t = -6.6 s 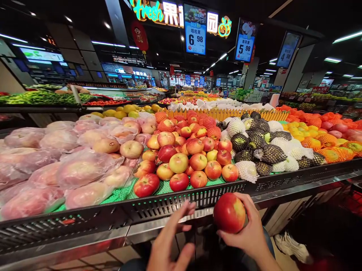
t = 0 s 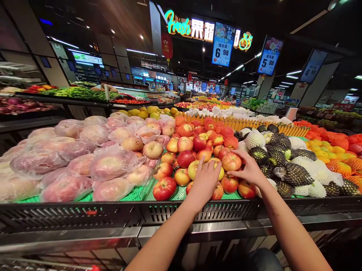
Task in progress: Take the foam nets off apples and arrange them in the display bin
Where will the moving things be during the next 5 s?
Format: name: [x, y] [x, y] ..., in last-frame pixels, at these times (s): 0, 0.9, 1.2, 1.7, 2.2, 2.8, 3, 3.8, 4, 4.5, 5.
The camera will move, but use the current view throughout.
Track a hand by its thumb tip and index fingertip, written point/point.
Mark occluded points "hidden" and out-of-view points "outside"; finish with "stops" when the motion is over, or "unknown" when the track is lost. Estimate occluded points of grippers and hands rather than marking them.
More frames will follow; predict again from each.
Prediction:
yellow-green apple: [194, 170] [194, 170] [194, 170] [194, 170] [194, 170] [199, 170] [199, 170] [196, 171] [196, 172] [197, 159] [209, 161]
left hand: [217, 179]/[220, 163] [215, 181]/[219, 166] [227, 175]/[224, 159] [231, 170]/[225, 155] [228, 169]/[222, 160] [202, 171]/[198, 160] [214, 177]/[209, 164] [198, 177]/[190, 163] [198, 178]/[193, 163] [194, 169]/[199, 150] [200, 168]/[214, 154]
right hand: [227, 170]/[230, 151] [235, 172]/[237, 148] [238, 174]/[245, 164] [245, 172]/[247, 163] [241, 174]/[247, 163] [240, 173]/[250, 163] [237, 172]/[249, 157] [213, 181]/[214, 165] [216, 186]/[221, 169] [212, 188]/[214, 172] [213, 188]/[216, 177]

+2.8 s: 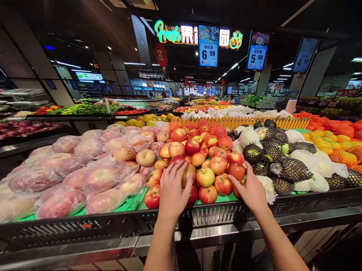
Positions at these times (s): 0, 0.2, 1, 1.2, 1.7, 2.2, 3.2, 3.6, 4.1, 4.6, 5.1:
yellow-green apple: [188, 175] [188, 175] [186, 176] [186, 176] [186, 163] [201, 164] stops
dark red apple: [176, 161] [176, 161] [176, 161] [176, 161] hidden hidden [184, 174] [186, 177] stops
red apple: [176, 149] [176, 149] [176, 149] [176, 149] [176, 149] [176, 149] [176, 149] [167, 159] [177, 161] [181, 162] [181, 163]
left hand: [191, 175]/[188, 164] [206, 180]/[200, 167] [190, 181]/[181, 168] [190, 182]/[184, 167] [186, 173]/[188, 153] [193, 172]/[207, 155] [191, 180]/[182, 165] [169, 163]/[163, 149] [167, 167]/[182, 152] [173, 168]/[187, 153] [172, 170]/[187, 155]
right hand: [232, 173]/[244, 162] [229, 173]/[239, 156] [204, 184]/[205, 168] [207, 190]/[211, 171] [203, 192]/[205, 175] [204, 192]/[207, 180] [204, 192]/[205, 176] stops

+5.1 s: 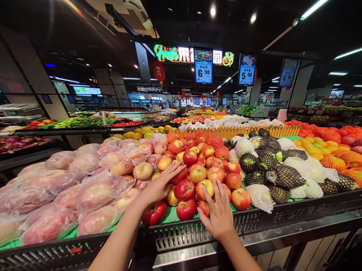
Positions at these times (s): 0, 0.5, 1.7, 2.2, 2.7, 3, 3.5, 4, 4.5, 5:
red apple: [179, 175] [181, 175] hidden hidden [166, 179] [166, 179] [166, 179] [166, 179] [169, 179] [180, 172]
left hand: [170, 183]/[185, 166] [170, 184]/[190, 168] [211, 155]/[212, 154] [212, 135]/[207, 132] [168, 155]/[164, 155] [182, 150]/[176, 151] [184, 162]/[185, 152] [175, 166]/[175, 157] [167, 191]/[167, 173] [174, 173]/[190, 165]

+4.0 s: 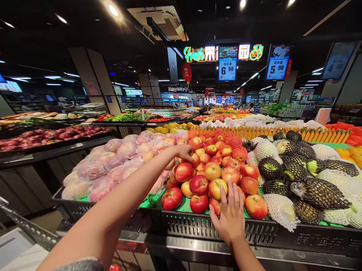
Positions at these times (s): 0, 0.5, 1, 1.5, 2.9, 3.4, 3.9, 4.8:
red apple: [184, 172] [186, 173] [197, 168] [198, 170] [197, 167] stops
left hand: [192, 161]/[193, 153] [183, 184]/[185, 167] [191, 168]/[206, 162] [190, 172]/[207, 165] unknown

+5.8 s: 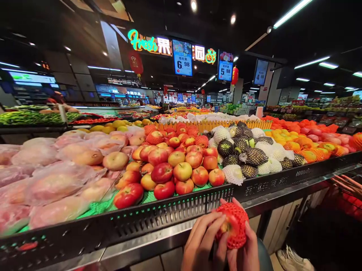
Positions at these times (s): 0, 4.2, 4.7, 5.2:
red apple: [230, 224] [139, 166] stops
left hand: [219, 232]/[226, 217] [140, 193]/[124, 189] [159, 184]/[162, 164] [166, 174]/[162, 162]

